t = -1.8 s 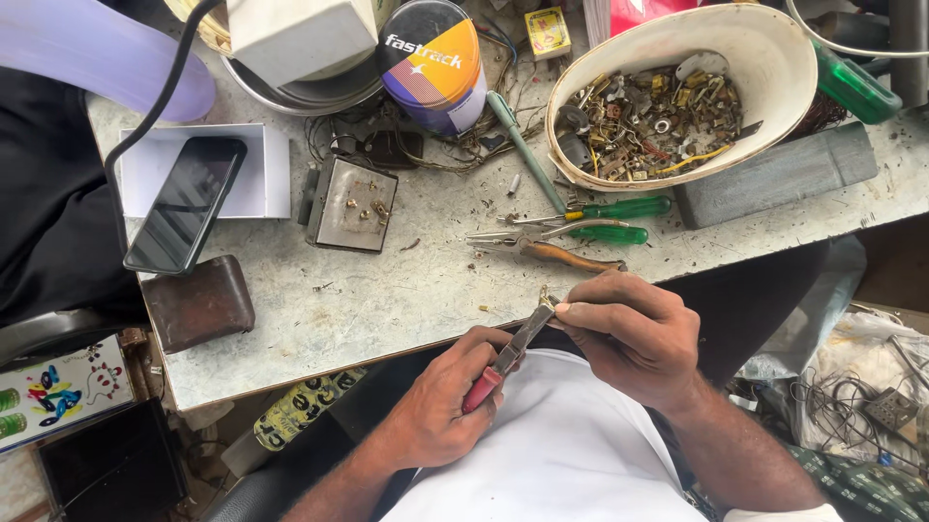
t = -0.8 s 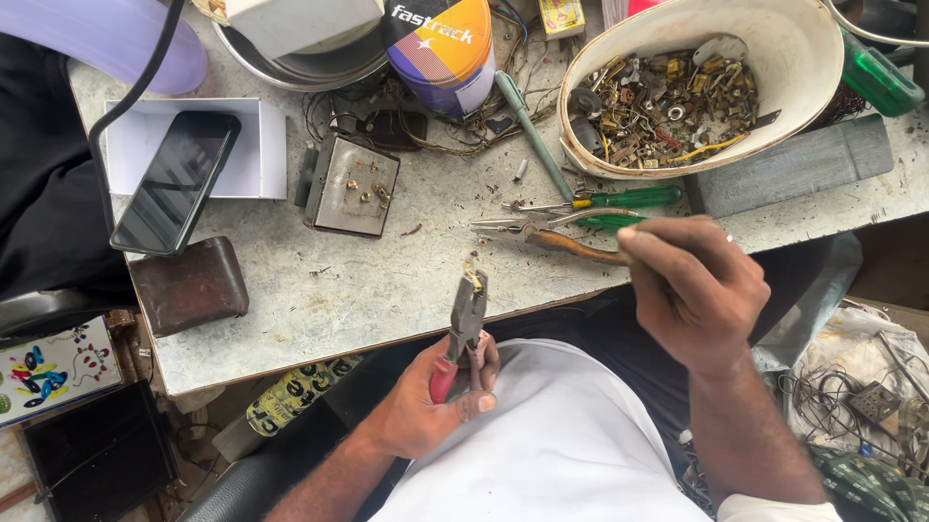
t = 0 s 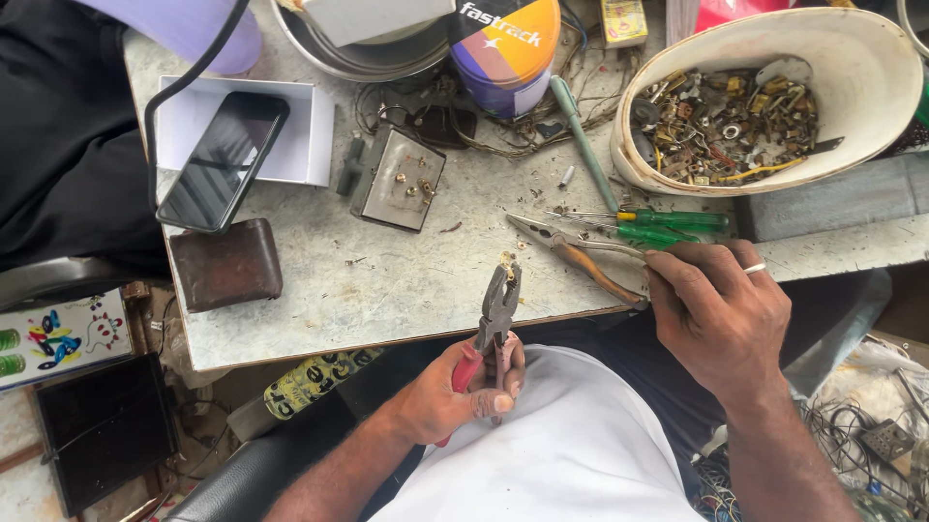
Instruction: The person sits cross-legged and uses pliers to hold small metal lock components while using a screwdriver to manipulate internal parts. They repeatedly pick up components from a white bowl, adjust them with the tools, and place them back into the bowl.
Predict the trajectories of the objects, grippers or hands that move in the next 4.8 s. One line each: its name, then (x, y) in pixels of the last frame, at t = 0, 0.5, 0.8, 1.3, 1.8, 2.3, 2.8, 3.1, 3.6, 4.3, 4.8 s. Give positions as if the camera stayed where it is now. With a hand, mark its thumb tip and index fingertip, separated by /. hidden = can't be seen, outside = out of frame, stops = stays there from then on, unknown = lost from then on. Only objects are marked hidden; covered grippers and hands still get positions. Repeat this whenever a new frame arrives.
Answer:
red-handled combination pliers: (489, 339) (490, 341) (493, 341) (498, 341) (509, 341) (509, 343) (504, 360) (487, 389) (473, 387) (463, 375) (461, 370)
small brass lock component: (508, 268) (509, 267) (512, 270) (525, 280) (536, 285) (539, 280) (524, 302) (483, 380) (471, 404) (455, 323) (438, 306)
green-handled screwdriver: (629, 231) (627, 228) (640, 233) (721, 291) (668, 350) (603, 348) (601, 375) (561, 421) (552, 433) (521, 355) (504, 334)
left hand: (510, 406)/(517, 368) (506, 405)/(519, 370) (510, 404)/(519, 367) (521, 402)/(525, 364) (528, 395)/(526, 370) (518, 395)/(531, 372) (532, 410)/(523, 365) (531, 396)/(514, 371) (511, 374)/(485, 363) (498, 379)/(475, 347) (505, 387)/(490, 362)
right hand: (654, 267)/(655, 256) (655, 246)/(654, 220) (666, 247)/(670, 227) (749, 328)/(736, 293) (669, 359)/(674, 329) (611, 368)/(609, 338) (607, 391)/(601, 353) (588, 453)/(571, 414) (581, 466)/(557, 433) (559, 401)/(525, 354) (548, 367)/(513, 339)

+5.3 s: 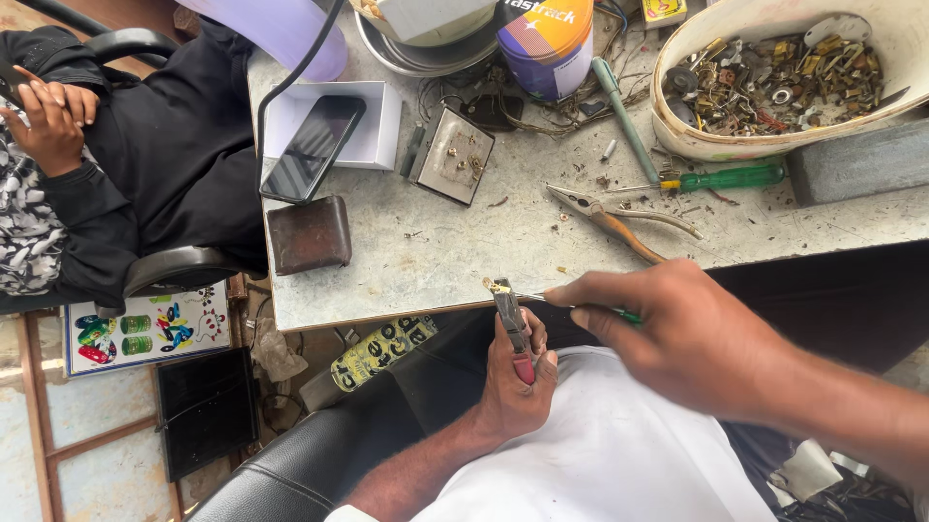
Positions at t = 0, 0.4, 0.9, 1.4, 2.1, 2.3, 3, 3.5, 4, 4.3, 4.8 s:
small brass lock component: (496, 286) (490, 289) (498, 280) (507, 262) (528, 268) (530, 274) stops
green-handled screwdriver: (578, 304) (572, 310) (569, 302) (540, 274) (529, 263) (530, 268) (534, 286) (537, 298) (523, 270) (529, 274) (531, 268)
left hand: (552, 351)/(536, 330) (553, 353)/(536, 335) (555, 360)/(540, 339) (546, 393)/(545, 358) (535, 399)/(557, 366) (534, 400)/(557, 369) (527, 399)/(552, 368) (521, 393)/(550, 368) (520, 396)/(547, 375) stops
right hand: (582, 323)/(554, 304) (575, 332)/(542, 311) (601, 331)/(545, 297) (604, 308)/(569, 275) (532, 280)/(516, 235) (556, 283)/(514, 244) (552, 317)/(511, 272) (547, 319)/(489, 287) (531, 319)/(530, 284) (548, 314)/(546, 286) (542, 296)/(549, 267)

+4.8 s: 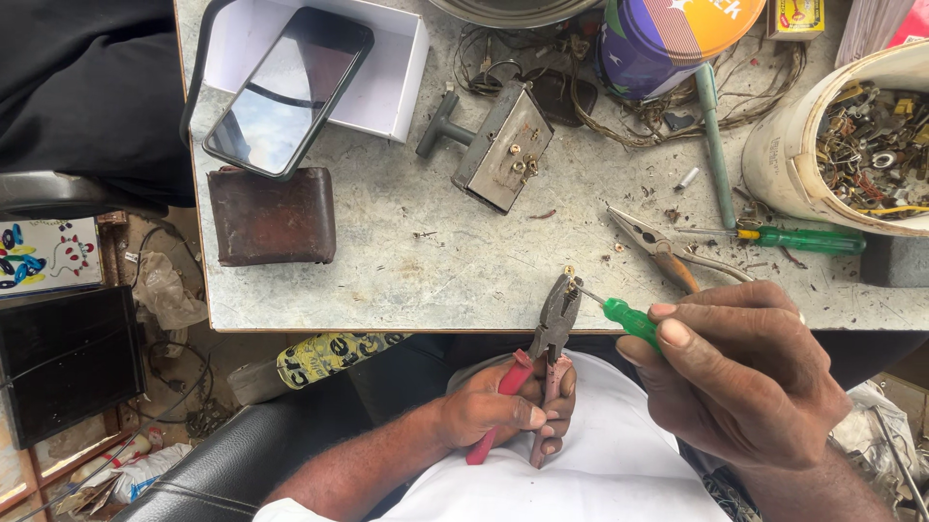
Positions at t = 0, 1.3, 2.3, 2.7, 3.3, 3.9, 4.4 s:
green-handled screwdriver: (618, 312) (603, 309) (598, 296) (607, 292) (613, 295) (595, 300) (599, 292)
right hand: (621, 345)/(657, 327) (611, 350)/(605, 322) (619, 354)/(610, 312) (605, 328)/(632, 298) (618, 313)/(637, 292) (624, 325)/(610, 309) (659, 361)/(659, 344)

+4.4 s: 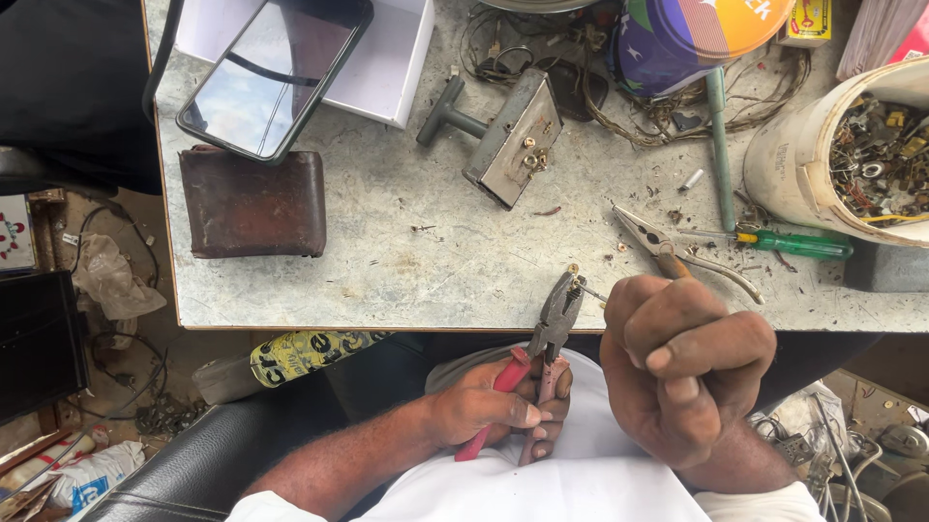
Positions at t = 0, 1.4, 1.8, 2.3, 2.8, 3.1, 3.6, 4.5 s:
green-handled screwdriver: (608, 302) (590, 293) (588, 294) (585, 295) (609, 312) (621, 321) (627, 321) (604, 308)
right hand: (673, 376)/(670, 356) (650, 364)/(626, 329) (642, 346)/(629, 326) (657, 344)/(694, 324) (602, 335)/(607, 308) (623, 350)/(638, 319) (621, 337)/(657, 319) (599, 333)/(618, 314)

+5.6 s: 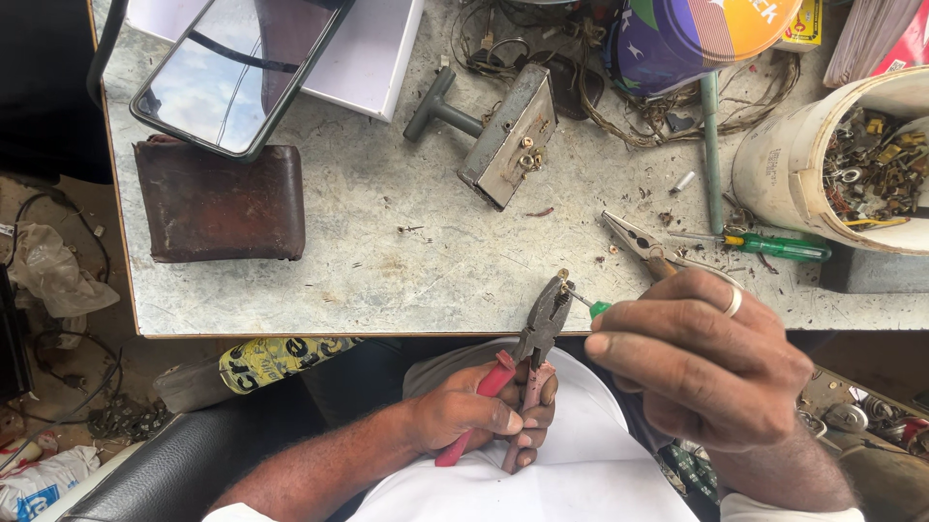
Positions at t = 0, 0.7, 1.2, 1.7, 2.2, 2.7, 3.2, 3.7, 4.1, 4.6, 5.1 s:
green-handled screwdriver: (601, 310) (621, 329) (601, 318) (593, 314) (599, 315) (599, 326) (591, 309) (600, 314) (589, 311) (599, 313) (610, 314)
right hand: (621, 348)/(603, 324) (606, 339)/(613, 321) (610, 383)/(636, 353) (626, 359)/(628, 355) (615, 385)/(635, 345) (620, 335)/(626, 328) (616, 343)/(626, 339) (587, 386)/(628, 342) (628, 335)/(630, 340) (603, 355)/(632, 321) (610, 345)/(594, 309)

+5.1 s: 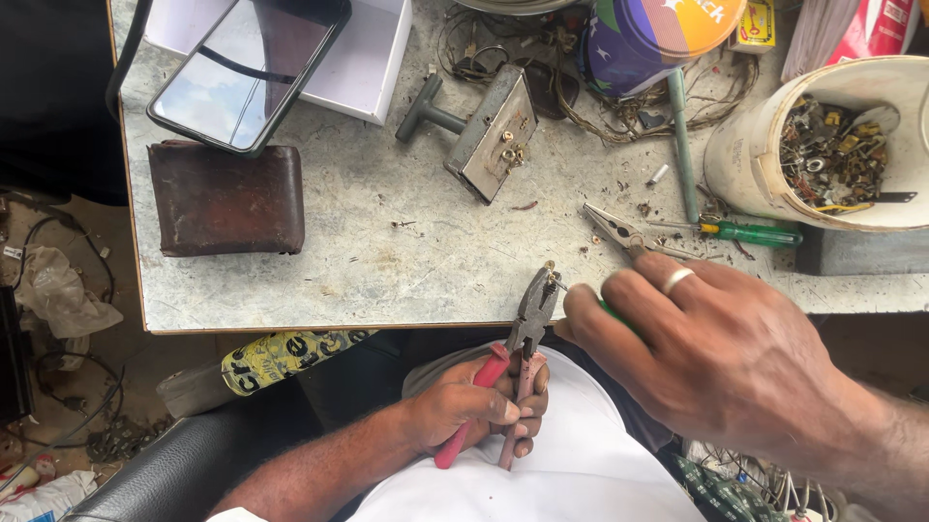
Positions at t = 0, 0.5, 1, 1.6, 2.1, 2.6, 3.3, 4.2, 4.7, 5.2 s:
green-handled screwdriver: (605, 306) (571, 273) hidden hidden (616, 318) (611, 309) (591, 291) (615, 336) (645, 333) (657, 342)
right hand: (606, 337)/(590, 301) (615, 332)/(568, 322) (674, 407)/(668, 383) (616, 333)/(613, 347) (652, 344)/(641, 335) (654, 331)/(648, 306) (699, 342)/(688, 335) (694, 326)/(714, 262) (627, 317)/(643, 274) (638, 319)/(646, 286)

